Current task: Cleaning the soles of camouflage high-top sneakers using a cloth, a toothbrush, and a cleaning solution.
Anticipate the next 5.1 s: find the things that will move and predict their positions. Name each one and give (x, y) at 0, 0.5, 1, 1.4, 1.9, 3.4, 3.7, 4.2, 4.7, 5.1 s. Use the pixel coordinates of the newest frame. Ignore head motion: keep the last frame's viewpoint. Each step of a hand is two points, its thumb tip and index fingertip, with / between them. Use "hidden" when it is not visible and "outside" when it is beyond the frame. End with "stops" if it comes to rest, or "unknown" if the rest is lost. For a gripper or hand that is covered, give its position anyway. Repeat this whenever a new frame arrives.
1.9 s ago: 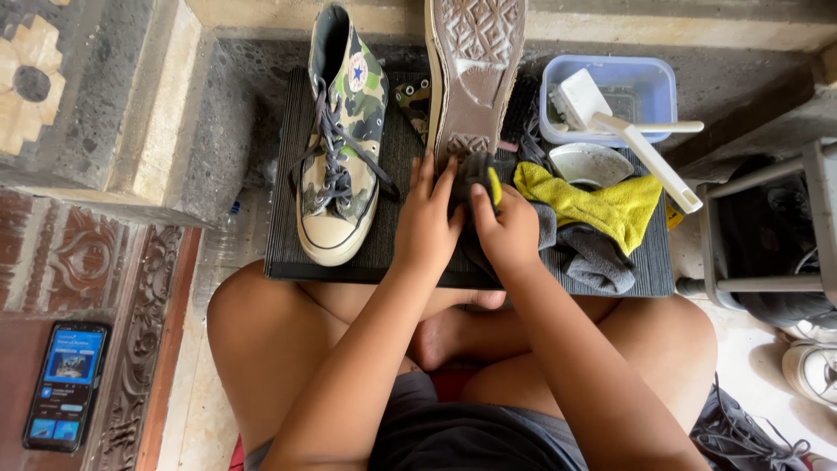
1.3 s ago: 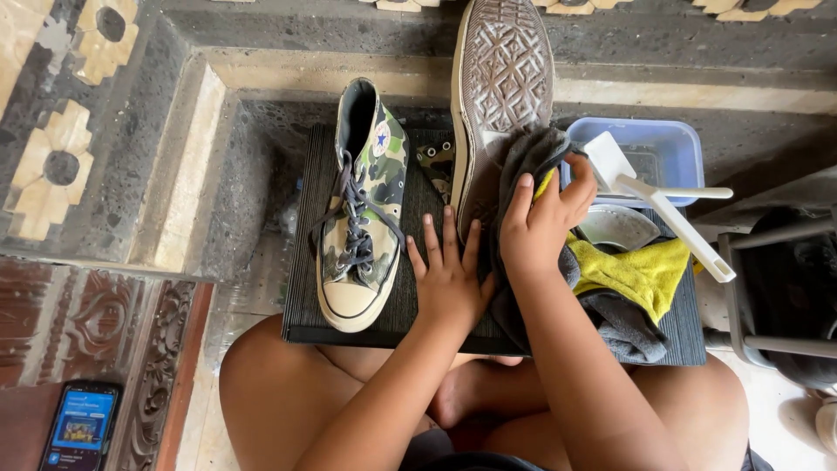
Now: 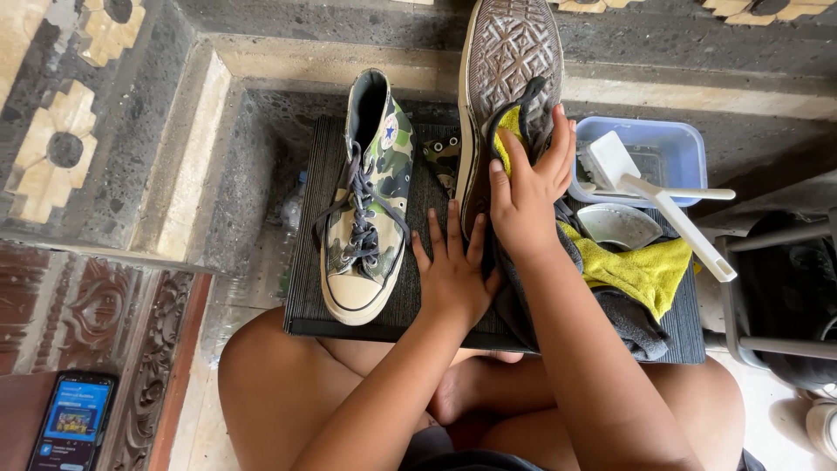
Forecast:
yellow and grey microfiber cloth: (518, 164) (527, 217) (544, 164) (524, 154) (522, 184) (526, 183) (527, 147) (609, 181) (688, 210) (523, 112)
left hand: (498, 265)/(481, 211) (498, 267)/(483, 214) (505, 265)/(484, 213) (505, 267)/(483, 215) (507, 266)/(479, 215) (511, 269)/(463, 210) stops
right hand: (498, 163)/(500, 134) (552, 180)/(552, 144) outside (468, 40)/outside (460, 126)/(490, 67) (537, 59)/outside (513, 110)/(589, 41) (698, 157)/(642, 112) (685, 204)/(692, 191) (501, 83)/(542, 21)

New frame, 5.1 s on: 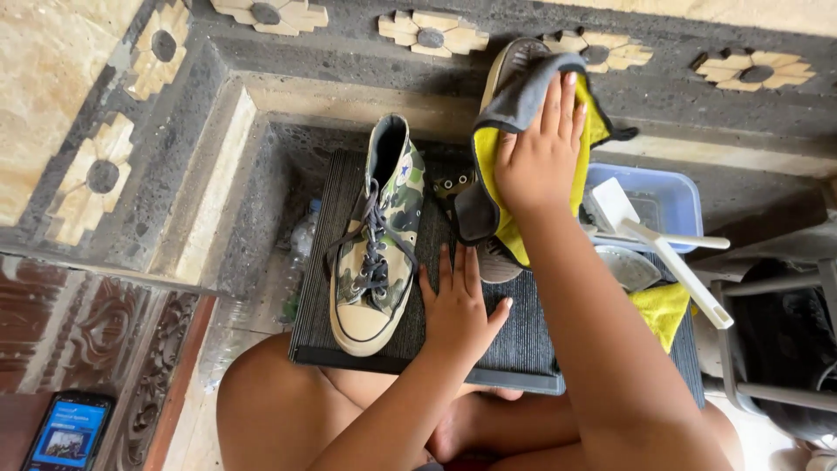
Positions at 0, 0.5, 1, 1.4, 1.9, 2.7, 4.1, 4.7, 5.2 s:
yellow and grey microfiber cloth: (530, 157) (530, 146) (515, 139) (508, 140) (504, 145) (501, 145) (519, 214) (533, 192) (536, 195)
camouflage sneaker with brown sole: (510, 154) (519, 154) (518, 148) (514, 148) (518, 150) (514, 152) (549, 137) stops
left hand: (508, 298)/(469, 247) (518, 271)/(467, 223) (521, 270)/(462, 211) (520, 266)/(463, 212) (522, 267)/(464, 212) (523, 268)/(465, 211) (488, 272)/(498, 265) (523, 200)/(520, 146) (527, 204)/(521, 149)
right hand: (510, 130)/(549, 77) (503, 124)/(546, 79) (482, 103)/(507, 59) (456, 99)/(501, 43) (479, 83)/(509, 73) (479, 87)/(515, 64) (481, 285)/(500, 237) (470, 307)/(483, 264) (470, 307)/(480, 267)

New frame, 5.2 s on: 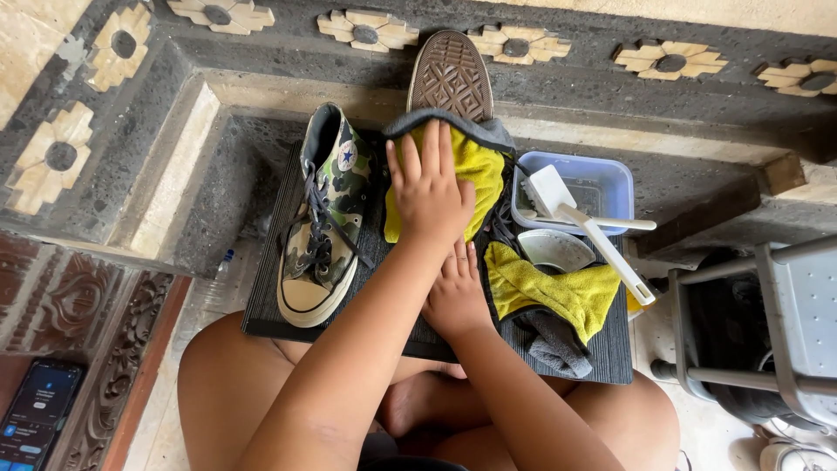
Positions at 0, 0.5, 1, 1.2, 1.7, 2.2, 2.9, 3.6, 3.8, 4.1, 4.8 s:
yellow and grey microfiber cloth: (460, 173) (459, 177) (457, 181) (459, 190) (457, 179) (455, 188) (458, 182) (455, 169) (457, 164) (458, 154) (463, 154)
left hand: (454, 181)/(443, 129) (445, 193)/(437, 142) (444, 198)/(438, 151) (444, 209)/(436, 167) (432, 180)/(423, 127) (429, 173)/(435, 132) (451, 189)/(443, 141) (458, 160)/(446, 105) (449, 143)/(444, 95) (438, 119)/(434, 66) (448, 97)/(449, 59)

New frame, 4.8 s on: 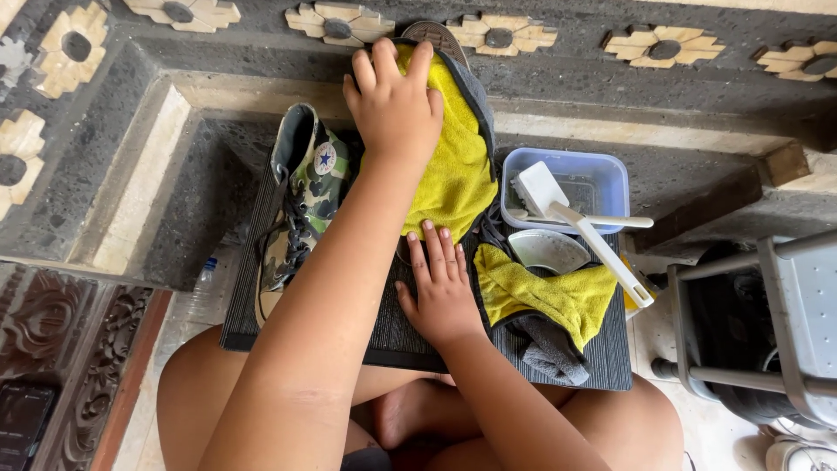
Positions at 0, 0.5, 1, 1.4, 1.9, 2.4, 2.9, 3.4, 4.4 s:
yellow and grey microfiber cloth: (445, 150) (442, 150) (439, 151) (439, 151) (441, 157) (439, 173) (443, 217) (440, 245) (424, 274)
left hand: (426, 90)/(425, 49) (427, 103)/(425, 60) (432, 131)/(435, 87) (420, 124)/(426, 77) (442, 111)/(449, 75) (416, 168)/(420, 142) (412, 225)/(409, 222) (408, 263)/(401, 275) (393, 252)/(391, 245)
right hand: (399, 283)/(414, 235) (398, 282)/(413, 235) (398, 283)/(414, 237) (399, 282)/(413, 234) (398, 282)/(414, 236) (398, 286)/(411, 239) (412, 276)/(416, 244) (442, 272)/(454, 251) (459, 270)/(466, 263)

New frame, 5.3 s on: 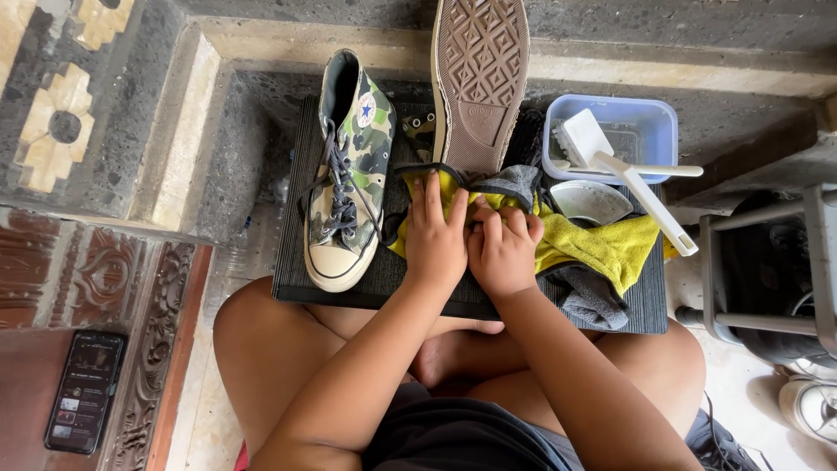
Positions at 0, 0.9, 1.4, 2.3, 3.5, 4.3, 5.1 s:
yellow and grey microfiber cloth: (471, 207) (468, 226) (467, 213) (459, 208) (453, 214) (474, 83) (460, 107)
left hand: (454, 226)/(463, 190) (458, 229)/(447, 220) (464, 224)/(461, 189) (457, 217)/(461, 184) (471, 223)/(454, 179) (488, 25)/outside (463, 110)/(457, 71)
right hand: (480, 225)/(477, 217) (478, 228)/(481, 235) (476, 221)/(481, 189) (478, 216)/(480, 185) (479, 223)/(479, 178) (491, 20)/outside (463, 104)/(485, 56)

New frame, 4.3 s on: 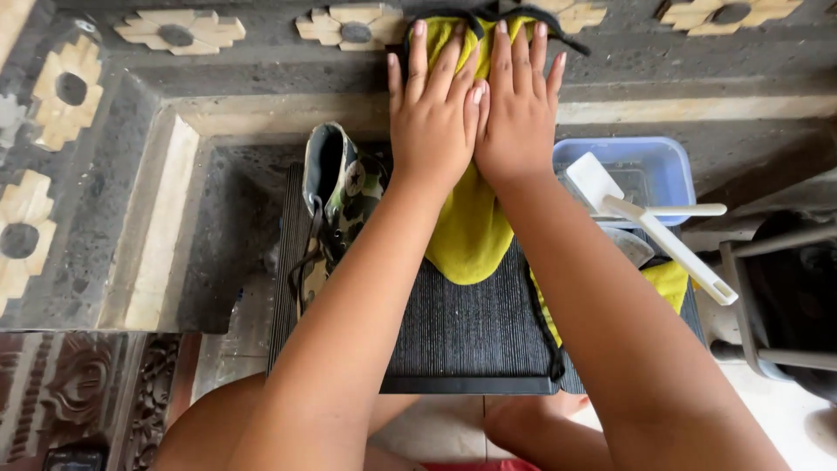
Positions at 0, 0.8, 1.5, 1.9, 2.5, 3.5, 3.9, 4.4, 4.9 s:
yellow and grey microfiber cloth: (471, 150) (454, 170) (459, 251) (482, 316) (455, 328) (458, 326) (462, 329) (484, 335) (484, 335)
white and green toothbrush: (664, 211) (664, 211) (664, 211) (651, 212) (632, 214) (631, 217) (698, 164) (535, 129) (525, 84)
left hand: (478, 88)/(476, 45) (460, 173)/(449, 135) (451, 284)/(454, 255) (478, 347)/(468, 338) (567, 358)/(563, 317) (560, 349)/(574, 316) (547, 336)/(544, 293) (467, 277)/(436, 246) (490, 281)/(432, 232)
right hand: (480, 82)/(501, 29) (460, 166)/(477, 116) (463, 284)/(466, 236) (596, 232)/(618, 211) (672, 211)/(673, 202) (664, 233)/(676, 227) (723, 182)/(765, 190) (567, 159)/(570, 129) (544, 134)/(542, 82)

